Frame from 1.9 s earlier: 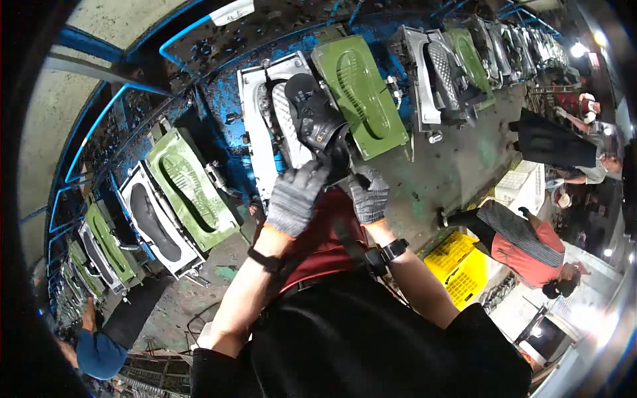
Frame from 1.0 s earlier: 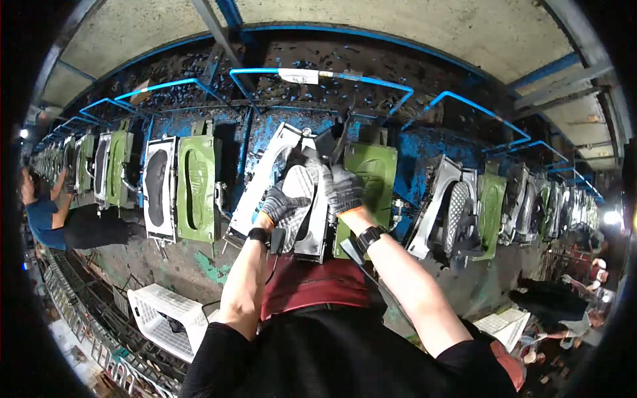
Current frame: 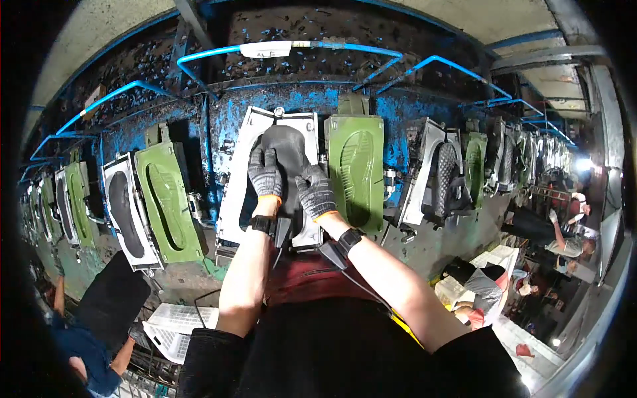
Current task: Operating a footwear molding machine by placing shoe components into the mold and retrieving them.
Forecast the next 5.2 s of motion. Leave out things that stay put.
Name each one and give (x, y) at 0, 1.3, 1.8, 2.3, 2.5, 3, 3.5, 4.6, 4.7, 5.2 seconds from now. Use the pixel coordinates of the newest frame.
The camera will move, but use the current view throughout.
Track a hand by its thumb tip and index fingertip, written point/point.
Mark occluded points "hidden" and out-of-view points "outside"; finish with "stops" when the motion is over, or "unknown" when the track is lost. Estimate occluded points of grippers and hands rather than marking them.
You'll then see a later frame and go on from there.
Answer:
black shoe upper: (287, 166) (294, 186) (300, 178) (281, 193) (299, 201) (293, 204) (293, 193) (284, 208) (293, 209) (293, 202)
white hinged metal mold frame: (240, 177) (267, 184) (263, 194) stops
left hand: (271, 147)/(265, 142) (275, 261)/(254, 224) (282, 206)/(286, 201) (262, 208)/(254, 214) (286, 172)/(276, 167) (313, 169)/(303, 138) (277, 236)/(285, 212) (280, 202)/(274, 206) (280, 170)/(271, 166) (310, 169)/(295, 139)
right hand: (301, 177)/(303, 172) (284, 172)/(281, 166) (291, 202)/(291, 190) (293, 245)/(281, 231) (299, 250)/(296, 237) (300, 242)/(301, 220) (312, 232)/(297, 212) (301, 241)/(294, 223) (291, 253)/(297, 227) (282, 278)/(289, 236)

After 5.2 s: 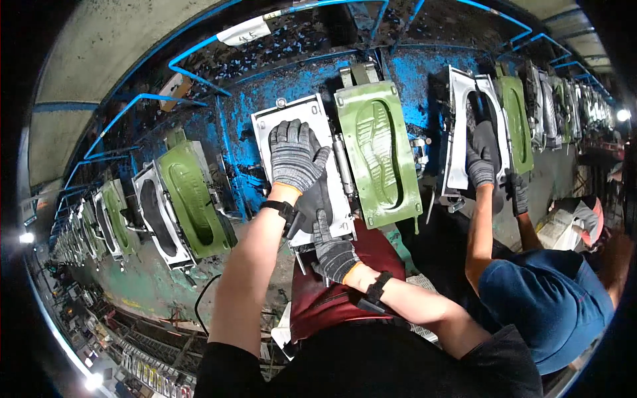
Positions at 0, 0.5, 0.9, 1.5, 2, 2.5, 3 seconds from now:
metal mold clamp lever: (302, 254) (302, 254) (302, 254) (314, 252) (312, 236) hidden hidden
left hand: (324, 149)/(303, 124) (336, 143)/(314, 122) (339, 166)/(315, 135) (347, 166)/(322, 133) (254, 145)/(274, 137) (370, 195)/(390, 193) (429, 297)/(433, 287)
right hand: (318, 266)/(319, 222) (329, 254)/(329, 218) (319, 258)/(323, 227) (330, 244)/(325, 233) (338, 218)/(340, 214) (338, 227)/(343, 221) (395, 324)/(393, 320)

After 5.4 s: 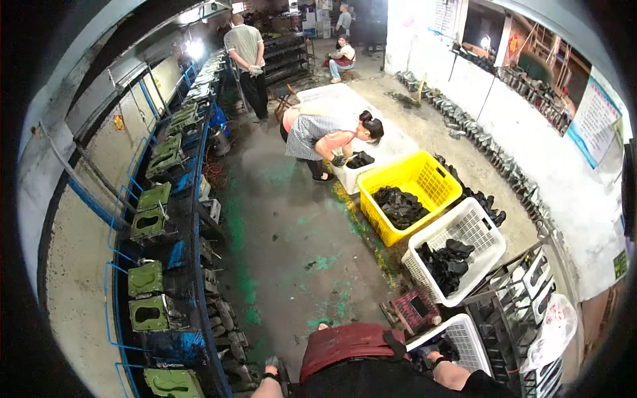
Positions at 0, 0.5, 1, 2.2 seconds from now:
left hand: (280, 360)/(281, 355) (273, 282)/(279, 285) (297, 311)/(301, 313) (289, 288)/(295, 287)
right hand: (412, 349)/(414, 347) (401, 306)/(401, 305) (391, 257)/(393, 260) (384, 249)/(380, 247)

